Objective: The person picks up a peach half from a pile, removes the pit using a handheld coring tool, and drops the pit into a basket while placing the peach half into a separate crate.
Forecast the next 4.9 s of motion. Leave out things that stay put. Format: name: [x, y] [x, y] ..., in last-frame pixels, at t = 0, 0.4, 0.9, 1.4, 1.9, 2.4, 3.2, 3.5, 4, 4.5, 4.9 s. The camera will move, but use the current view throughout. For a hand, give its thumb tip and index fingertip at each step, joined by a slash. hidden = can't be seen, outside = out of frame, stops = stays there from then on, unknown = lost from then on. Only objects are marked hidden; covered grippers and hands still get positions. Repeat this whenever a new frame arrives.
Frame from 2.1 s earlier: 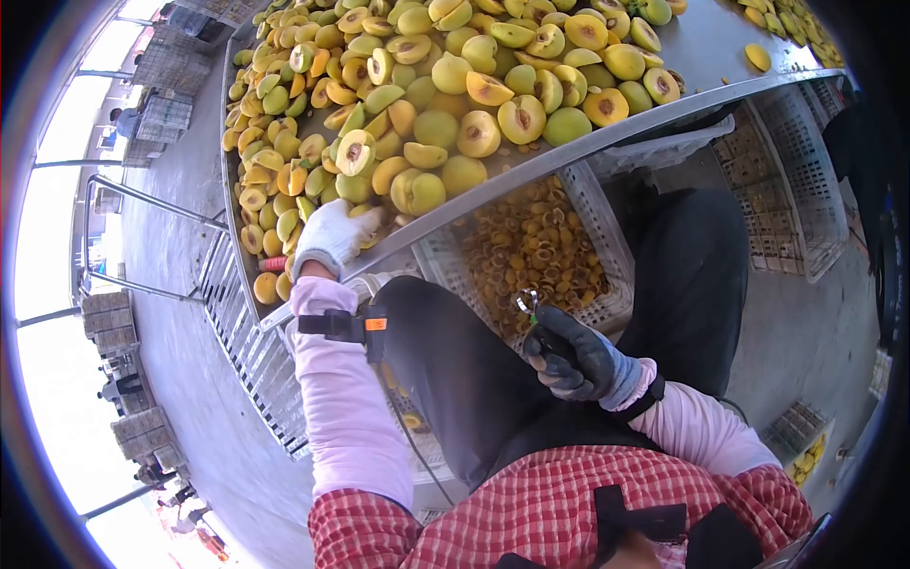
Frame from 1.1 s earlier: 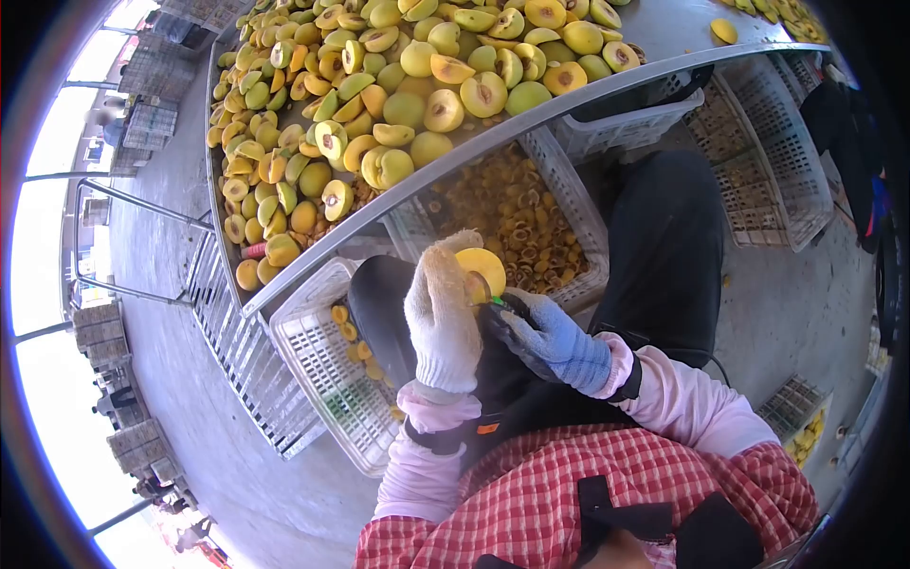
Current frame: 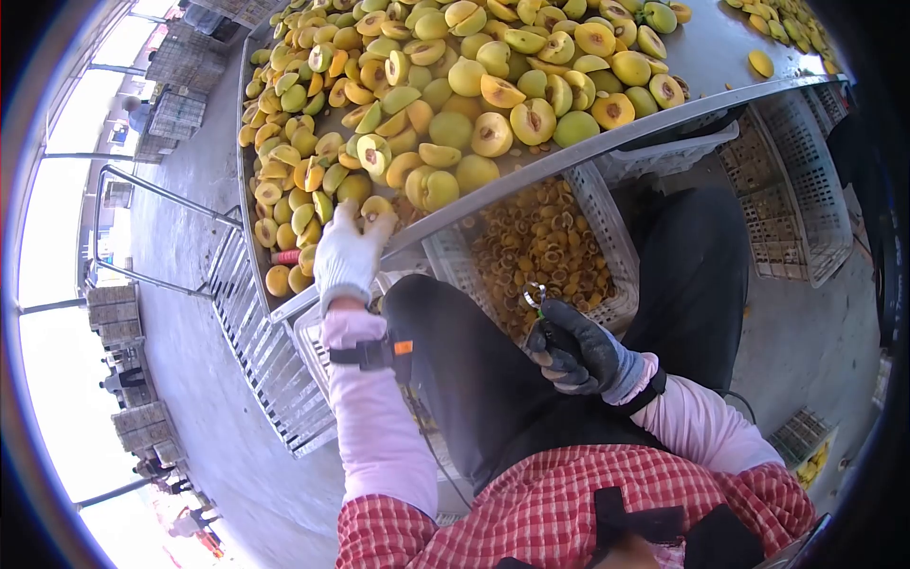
green-collared metal coring tool: [542, 312] [528, 291] [532, 334] [560, 344] [561, 337] [557, 338] [547, 329] [561, 290] [552, 296] [561, 339] [567, 345]
yellow peach half: [377, 213] [459, 252] [516, 315] [552, 327] [553, 322] [560, 327] hidden hidden hidden hidden hidden
yellow-green peach half: [418, 188] [418, 188] [418, 188] [418, 188] [418, 188] [418, 188] [418, 188] [398, 171] [524, 272] [547, 324] [552, 327]
left hand: [381, 218]/[348, 207] [443, 239]/[439, 239] [475, 299]/[486, 279] [503, 317]/[524, 287] [501, 315]/[522, 285] [541, 286]/[556, 284] [394, 251]/[379, 245] [420, 165]/[372, 167] [498, 241]/[517, 235] [517, 301]/[540, 287] [519, 317]/[550, 287]
right hand: [554, 303]/[539, 346] [529, 308]/[522, 298] [524, 354]/[528, 327] [555, 361]/[550, 334] [553, 358]/[552, 337] [570, 346]/[549, 386] [560, 325]/[554, 377] [575, 291]/[561, 339] [552, 312]/[538, 305] [556, 358]/[546, 361] [582, 365]/[553, 374]

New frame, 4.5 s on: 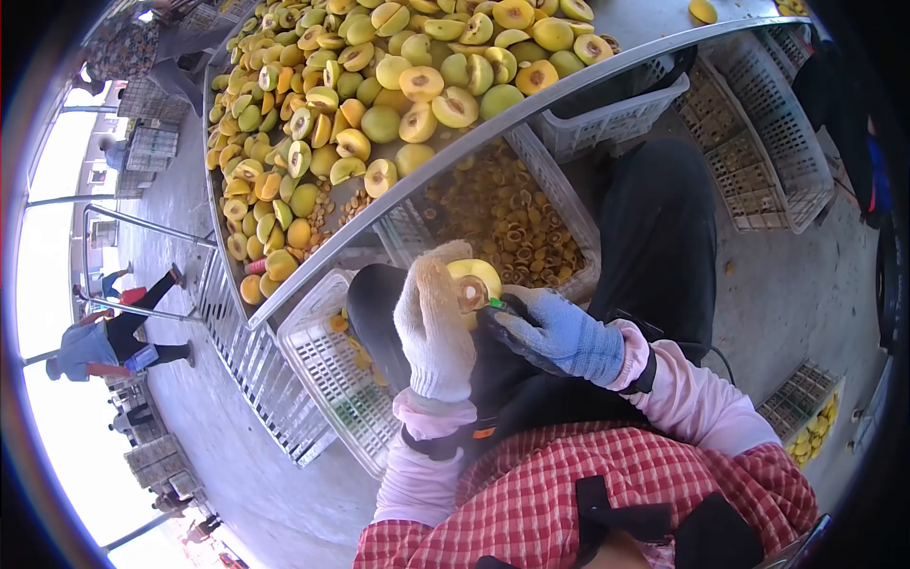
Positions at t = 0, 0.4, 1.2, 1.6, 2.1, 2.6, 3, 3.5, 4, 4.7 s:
green-collared metal coring tool: [493, 303] [488, 305] [500, 328] [475, 308] [491, 254] [488, 289] [505, 305] [497, 316] [510, 296] [476, 240]
yellow-green peach half: [380, 178] [380, 178] [380, 178] [380, 178] [382, 163] [445, 281] [468, 291] [491, 295] [321, 337] hidden
peach half with dark center: hidden hidden hidden hidden [329, 177] [329, 177] [329, 177] [329, 177] [329, 177] [442, 232]
left hand: [428, 266]/[460, 252] [429, 280]/[468, 251] [425, 284]/[477, 280] [337, 234]/[325, 235] [387, 161]/[362, 162] [406, 268]/[437, 252] [433, 279]/[454, 264] [455, 279]/[484, 266] [327, 320]/[306, 311] [421, 202]/[426, 189]
right hand: [487, 322]/[483, 327] [501, 322]/[482, 337] [510, 305]/[518, 369] [490, 299]/[489, 348] [506, 262]/[495, 287] [492, 305]/[488, 280] [494, 322]/[504, 312] [509, 336]/[499, 345] [522, 284]/[507, 324] [473, 253]/[471, 257]

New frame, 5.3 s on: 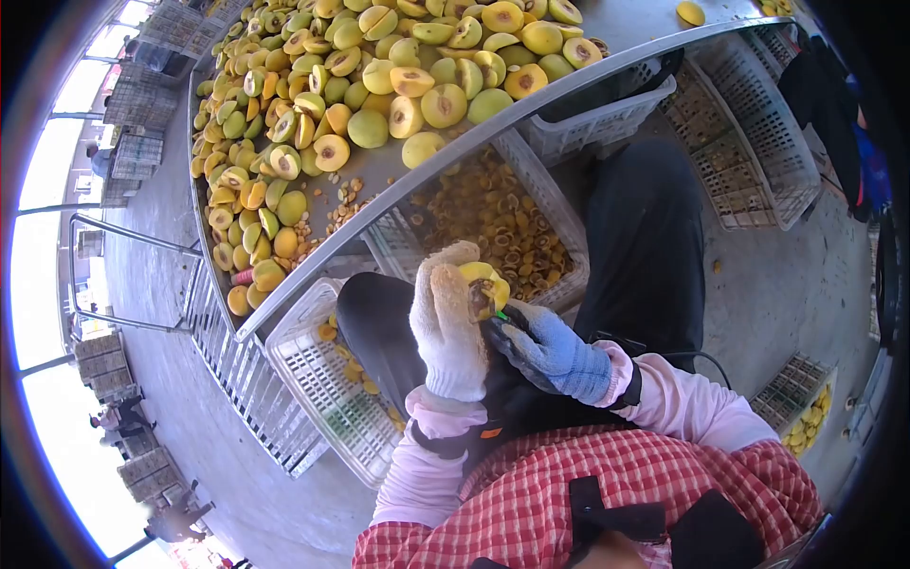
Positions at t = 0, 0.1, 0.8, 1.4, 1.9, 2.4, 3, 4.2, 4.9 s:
green-collared metal coring tool: [499, 314] [502, 320] [512, 314] [499, 293] [482, 274] [453, 257] [475, 305] [503, 319] [493, 305]
peach half with dark center: [482, 289] [485, 291] [496, 290] [423, 315] hidden hidden hidden hidden hidden
yellow peach half: [330, 152] [330, 152] [330, 152] [330, 152] [330, 152] [429, 237] [459, 282] [504, 289] [474, 297]
left hand: [442, 272]/[470, 253] [440, 277]/[469, 253] [459, 273]/[484, 257] [362, 308]/[410, 291] [320, 168]/[295, 161] [390, 200]/[410, 194] [416, 267]/[445, 248] [474, 259]/[506, 264] [430, 291]/[465, 266]
right hand: [492, 333]/[479, 324] [497, 334]/[482, 325] [514, 330]/[498, 342] [517, 279]/[507, 331] [491, 271]/[484, 317] [456, 267]/[450, 263] [472, 315]/[464, 324] [515, 297]/[514, 345] [483, 330]/[482, 287]

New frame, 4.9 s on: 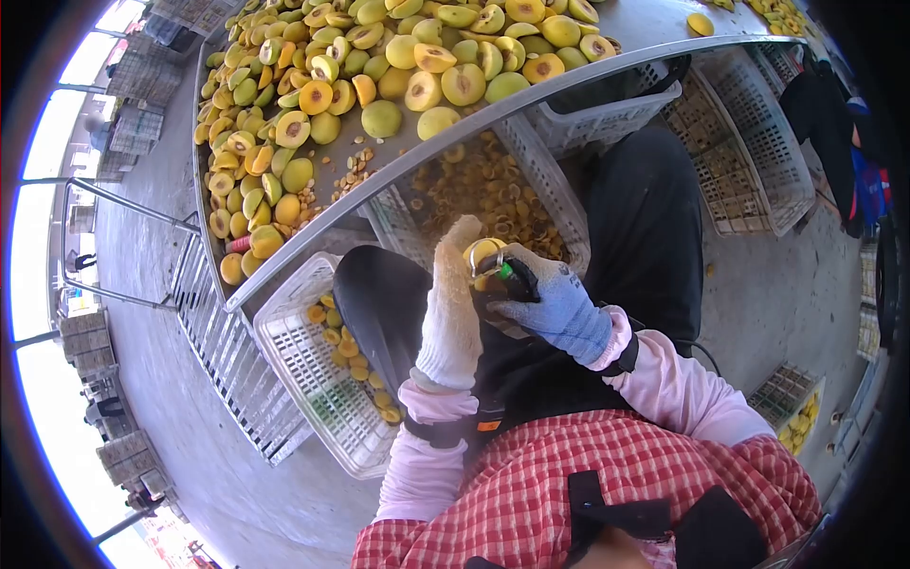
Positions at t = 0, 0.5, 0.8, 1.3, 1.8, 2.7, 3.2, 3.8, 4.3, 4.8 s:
green-collared metal coring tool: [505, 270] [511, 258] [438, 300] [491, 263] [482, 256] [506, 264] [523, 236] [507, 270] [524, 259] [504, 295]
yellow peach half: [486, 262] [420, 284] [424, 274] [295, 328] hidden hidden hidden hidden hidden hidden
orange-yellow peach half: hidden hidden hidden hidden hidden [464, 233] [472, 264] [469, 262] [459, 267] [480, 272]
left hand: [445, 248]/[478, 231] [366, 285]/[382, 256] [384, 280]/[386, 261] [300, 327]/[287, 320] [278, 130]/[262, 125] [330, 260]/[457, 167] [376, 250]/[459, 205] [427, 255]/[459, 231] [420, 251]/[458, 234] [426, 260]/[471, 240]
right hand: [494, 295]/[494, 252] [498, 284]/[501, 231] [438, 327]/[435, 277] [480, 289]/[488, 256] [474, 276]/[480, 243] [464, 306]/[488, 189] [506, 270]/[504, 224] [497, 284]/[507, 259] [495, 294]/[508, 273] [494, 310]/[499, 285]

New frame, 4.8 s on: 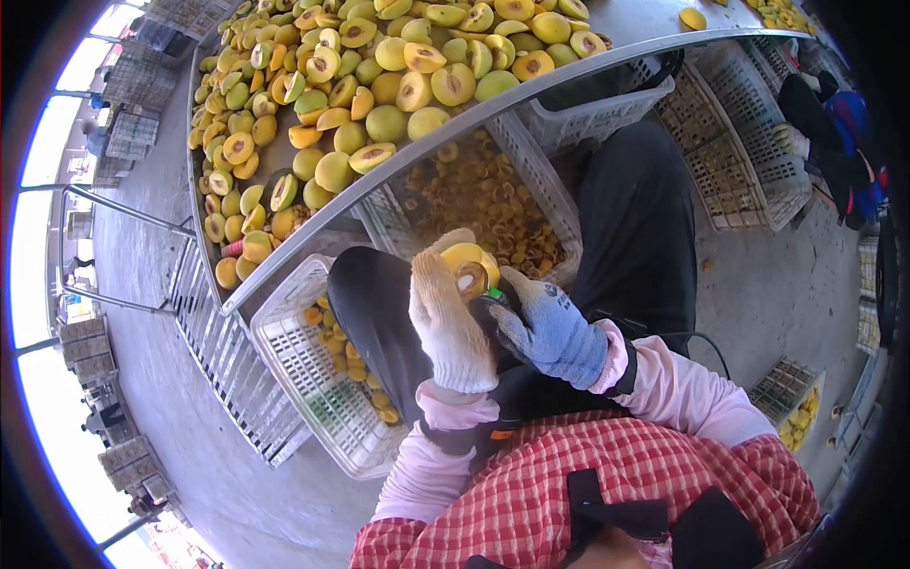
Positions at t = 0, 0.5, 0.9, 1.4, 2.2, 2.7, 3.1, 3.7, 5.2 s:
green-collared metal coring tool: [493, 294] [501, 296] [505, 311] [467, 276] [473, 202] [477, 291] [485, 300] [474, 270] [484, 256]
orange-yellow peach half: [469, 272] [487, 274] [501, 276] hidden hidden hidden hidden hidden hidden
yellow peach half: hidden hidden hidden hidden [444, 238] [451, 268] [481, 272] hidden hidden
yellow peach half: hidden hidden hidden hidden [318, 191] [318, 191] [318, 191] [318, 191] [474, 237]
left hand: [414, 262]/[460, 240] [454, 247]/[487, 252] [459, 243]/[509, 249] [315, 204]/[294, 194] [420, 238]/[429, 205] [404, 254]/[447, 244] [442, 245]/[484, 252] [293, 217]/[282, 225] [444, 228]/[461, 211]
right hand: [484, 310]/[489, 285] [492, 312]/[490, 318] [514, 286]/[526, 339] [474, 281]/[463, 303] [459, 233]/[457, 209] [477, 310]/[484, 290] [494, 297]/[494, 341] [490, 257]/[482, 298] [494, 278]/[469, 276]

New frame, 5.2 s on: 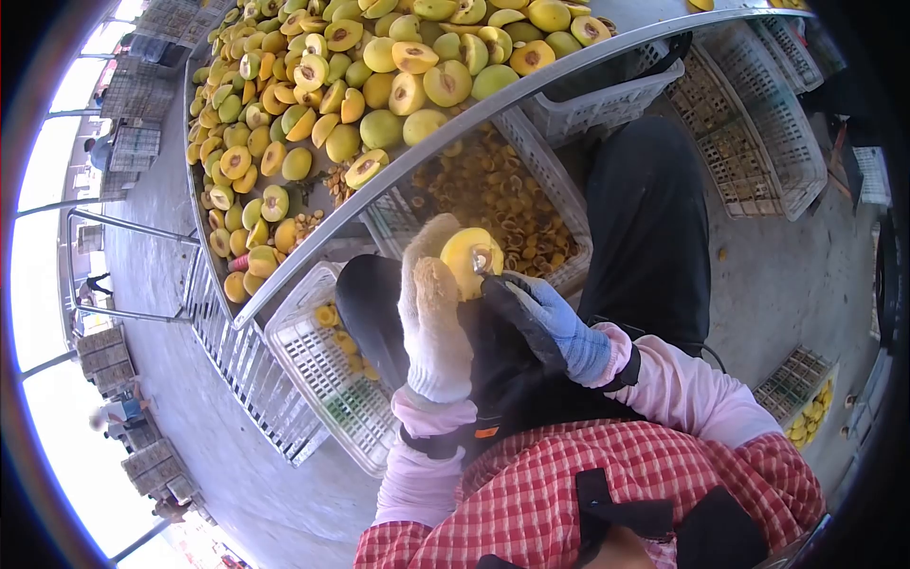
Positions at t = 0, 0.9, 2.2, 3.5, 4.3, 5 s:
green-collared metal coring tool: [486, 275] [499, 302] [478, 268] [512, 304] [498, 294] [465, 212]
yellow peach half: [472, 262] [470, 304] hidden hidden hidden hidden
yellow-green peach half: [365, 168] [365, 168] [439, 250] [493, 284] [315, 327] hidden
yellow-green peach half: [296, 164] [296, 164] [296, 164] [296, 164] [296, 164] [431, 245]
left hand: [439, 255]/[459, 229] [421, 281]/[464, 274] [403, 250]/[415, 230] [454, 261]/[483, 253] [302, 306]/[295, 303] [412, 216]/[415, 194]
right hand: [496, 298]/[472, 295] [507, 282]/[514, 338] [467, 285]/[476, 266] [503, 323]/[499, 315] [509, 276]/[504, 324] [454, 222]/[457, 214]

